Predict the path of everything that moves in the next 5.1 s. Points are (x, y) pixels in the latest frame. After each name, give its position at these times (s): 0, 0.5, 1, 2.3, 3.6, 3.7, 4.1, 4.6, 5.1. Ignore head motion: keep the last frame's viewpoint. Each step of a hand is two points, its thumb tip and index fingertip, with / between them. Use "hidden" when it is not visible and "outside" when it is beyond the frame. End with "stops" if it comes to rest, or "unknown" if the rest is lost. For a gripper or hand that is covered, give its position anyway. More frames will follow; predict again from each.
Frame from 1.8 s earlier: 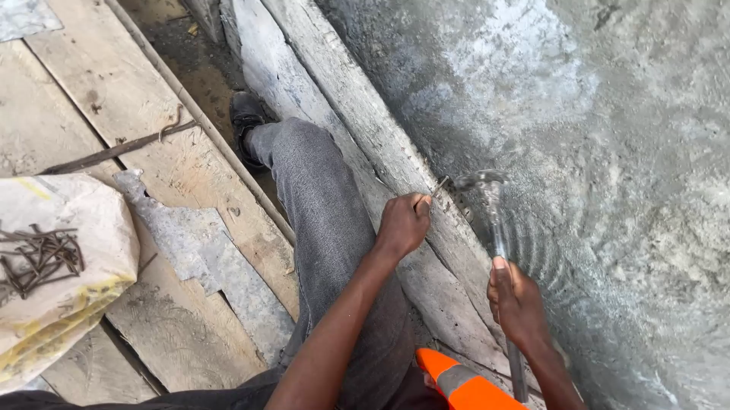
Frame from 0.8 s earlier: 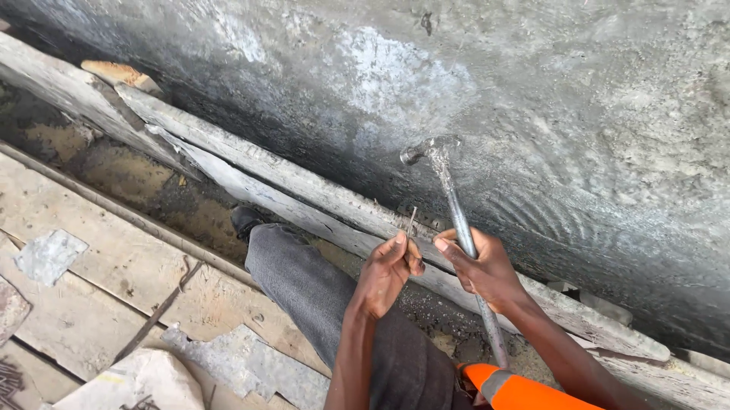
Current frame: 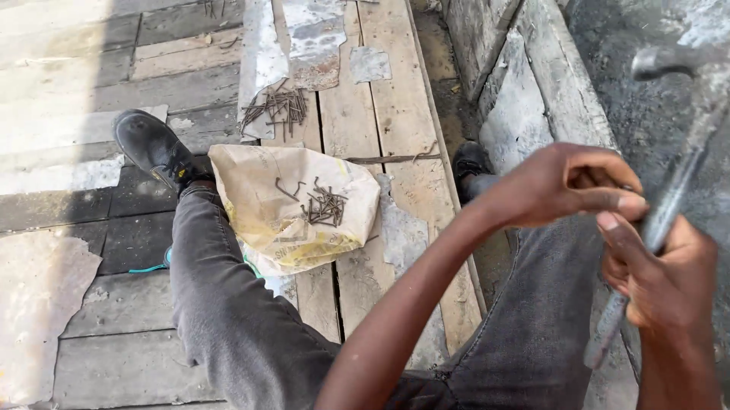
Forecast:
metal claw hammer: (667, 205) (483, 185) (458, 226) (455, 209) (451, 222) (455, 225) (461, 216) (450, 230) (458, 211)
rusty bent nail: (631, 190) (416, 162) (419, 183) (426, 185) stops
left hand: (624, 207)/(634, 201) (410, 168)/(408, 164) (414, 187)/(407, 181) (418, 192)/(417, 192) (423, 194)/(420, 190) (422, 198)/(420, 193) (415, 197)/(415, 193) (420, 196)/(416, 192) (421, 194)/(416, 192)
right hand: (607, 217)/(621, 227) (464, 186)/(460, 191) (446, 222)/(442, 232) (452, 216)/(443, 233) (450, 227)/(441, 248) (456, 228)/(446, 248) (462, 224)/(450, 241) (448, 229)/(441, 253) (453, 219)/(445, 237)

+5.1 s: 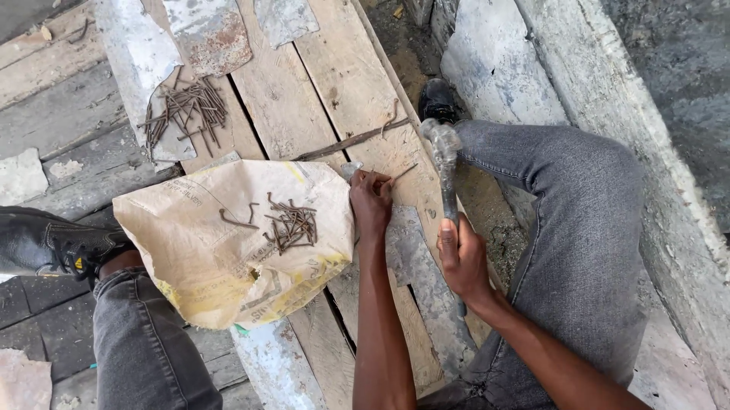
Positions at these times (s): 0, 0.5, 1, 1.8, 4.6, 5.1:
metal claw hammer: (449, 207) (450, 243) (434, 245) (426, 257) (394, 260) (394, 260)
rusty bent nail: (401, 173) (398, 175) (190, 114) hidden hidden hidden
rusty bent nail: hidden hidden hidden (251, 221) (272, 191) (276, 189)
left hand: (395, 182)/(389, 182) (392, 184)/(386, 185) (203, 122)/(210, 132) (253, 225)/(247, 231) (273, 199)/(274, 185) (271, 186)/(270, 191)
right hand: (447, 221)/(441, 242) (448, 230)/(438, 252) (428, 239)/(427, 258) (411, 263)/(416, 269) unknown

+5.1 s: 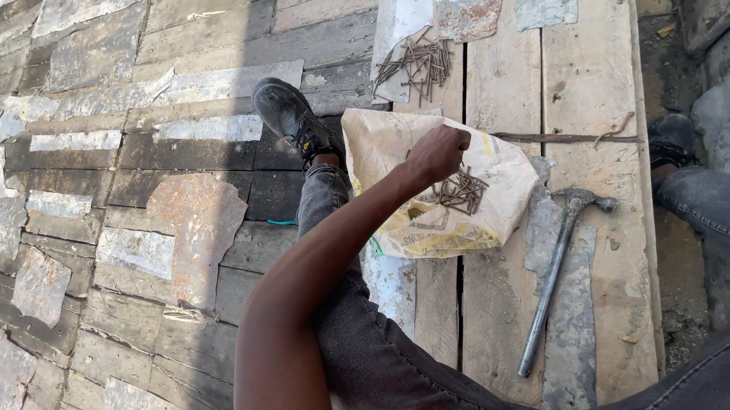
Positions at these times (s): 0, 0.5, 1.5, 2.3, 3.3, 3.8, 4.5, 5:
metal claw hammer: (554, 268) (554, 268) (545, 282) (683, 248) (688, 241) (665, 242) (651, 273) (637, 263)
rusty bent nail: (467, 156) (475, 155) (600, 112) (610, 196) (605, 192) (607, 186) (608, 193) (602, 191)
left hand: (462, 153)/(459, 157) (457, 152)/(460, 154) (584, 121)/(582, 126) (602, 194)/(600, 195) (593, 190)/(592, 193) (594, 189)/(592, 192) (594, 200)/(592, 198) (596, 193)/(592, 194)

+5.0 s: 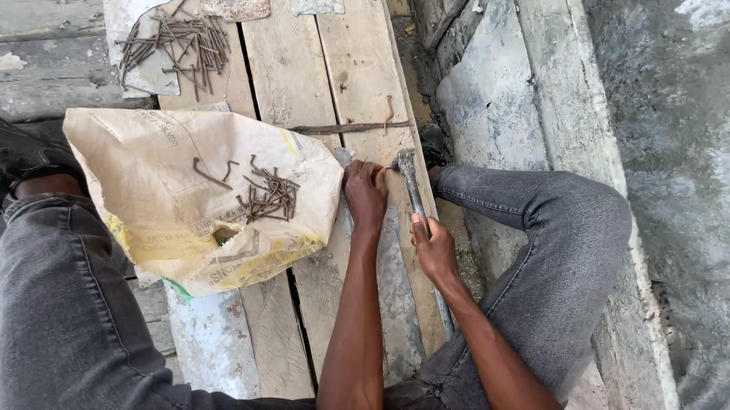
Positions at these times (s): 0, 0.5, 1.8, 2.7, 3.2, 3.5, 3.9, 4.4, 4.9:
metal claw hammer: (422, 225) (427, 230) (431, 236) (407, 250) (403, 248) (399, 243) (404, 250) (416, 252) (421, 249)
rusty bent nail: (388, 169) (389, 171) (391, 167) (143, 29) hidden hidden hidden hidden hidden
rusty bent nail: hidden hidden hidden hidden hidden hidden hidden (332, 155) (390, 176)
left hand: (384, 171)/(381, 172) (384, 171)/(381, 172) (385, 172)/(383, 171) (169, 35)/(133, 35) (242, 183)/(229, 181) (239, 185)/(253, 172) (218, 175)/(217, 170) (328, 157)/(324, 156) (383, 178)/(379, 177)
right hand: (417, 217)/(413, 236) (423, 220)/(415, 238) (421, 226)/(418, 239) (389, 246)/(391, 252) (384, 246)/(393, 253) (382, 242)/(387, 250) (387, 245)/(391, 254) (404, 233)/(404, 245) (408, 229)/(410, 241)

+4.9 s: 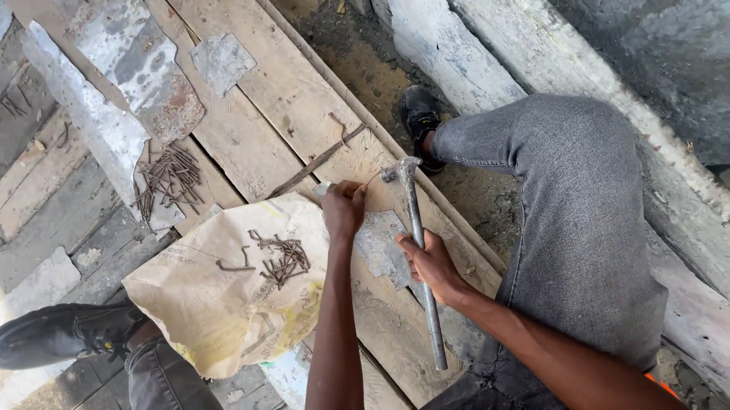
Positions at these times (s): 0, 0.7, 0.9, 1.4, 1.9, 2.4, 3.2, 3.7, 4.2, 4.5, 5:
metal claw hammer: (420, 245) (415, 220) (409, 230) (412, 221) (410, 210) (448, 237) (427, 242) (408, 225) (407, 225) (412, 216) (428, 225)
rusty bent nail: (372, 179) (372, 174) (369, 181) (373, 178) (375, 178) (391, 169) (370, 176) (364, 178) (360, 178) (368, 179) (370, 174)
left hand: (365, 185)/(363, 186) (368, 186)/(364, 185) (369, 185)/(364, 187) (371, 186)/(367, 191) (372, 186)/(367, 188) (395, 168)/(386, 170) (364, 185)/(361, 187) stops
right hand: (398, 233)/(405, 242) (409, 219)/(411, 236) (402, 224)/(405, 241) (409, 224)/(409, 237) (408, 211)/(407, 225) (436, 230)/(434, 240) (413, 231)/(415, 243) (399, 220)/(404, 233) (403, 219)/(410, 229) (408, 216)/(412, 233) (419, 215)/(422, 234)

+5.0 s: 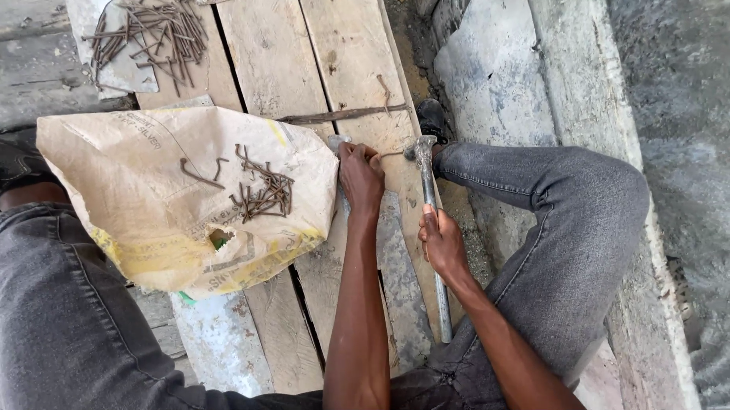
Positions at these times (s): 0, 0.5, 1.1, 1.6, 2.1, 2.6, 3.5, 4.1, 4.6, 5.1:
metal claw hammer: (432, 222) (443, 206) (419, 215) (429, 214) (425, 217) (424, 221) (439, 220) (426, 222) (436, 200) (434, 202)
right hand: (430, 209)/(421, 229) (441, 205)/(428, 223) (410, 201)/(410, 220) (424, 203)/(417, 222) (415, 208)/(417, 224) (416, 208)/(416, 227) (436, 207)/(428, 226) (422, 214)/(415, 233) (432, 207)/(418, 222) (424, 215)/(418, 227)

